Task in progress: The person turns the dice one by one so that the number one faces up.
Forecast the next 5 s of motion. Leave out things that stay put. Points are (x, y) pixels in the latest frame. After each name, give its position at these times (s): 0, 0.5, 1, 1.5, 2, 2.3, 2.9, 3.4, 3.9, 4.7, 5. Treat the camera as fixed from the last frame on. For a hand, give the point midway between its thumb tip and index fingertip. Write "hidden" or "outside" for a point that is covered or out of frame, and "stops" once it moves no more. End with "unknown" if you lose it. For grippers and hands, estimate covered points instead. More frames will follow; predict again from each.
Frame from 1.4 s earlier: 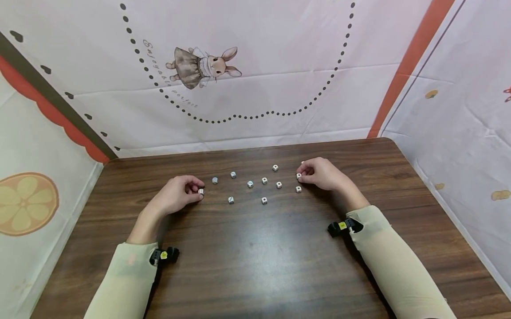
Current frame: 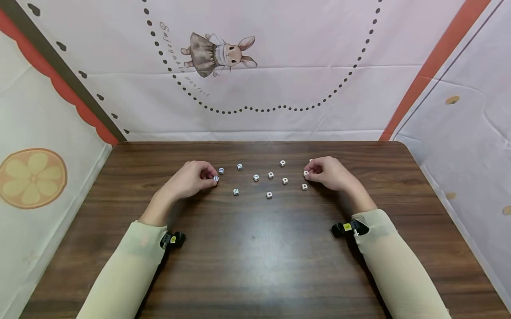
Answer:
small white die: (216, 179) (214, 179) (213, 179) (213, 177) (210, 169) stops
left hand: (212, 181) (210, 180) (209, 181) (211, 179) (206, 171) (205, 171) (205, 170) (208, 170) (210, 171) (205, 168) (205, 168)

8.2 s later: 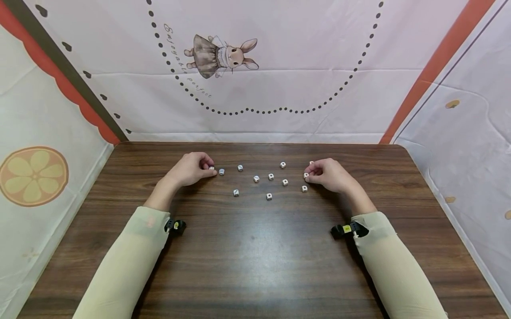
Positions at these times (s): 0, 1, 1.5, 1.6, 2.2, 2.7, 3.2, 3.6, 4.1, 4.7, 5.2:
left hand: (210, 169) (208, 169) (209, 169) (209, 168) (207, 169) (205, 167) (214, 169) (220, 172) (225, 175) (227, 177) (225, 179)

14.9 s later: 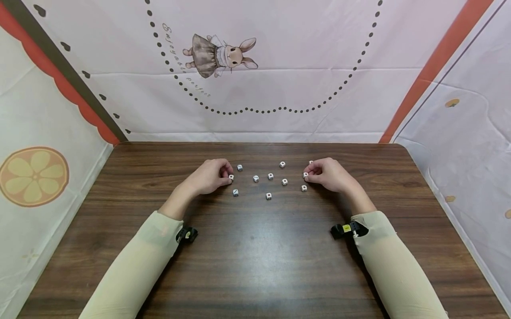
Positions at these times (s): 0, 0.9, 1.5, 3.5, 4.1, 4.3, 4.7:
left hand: (227, 178) (226, 183) (232, 192) stops

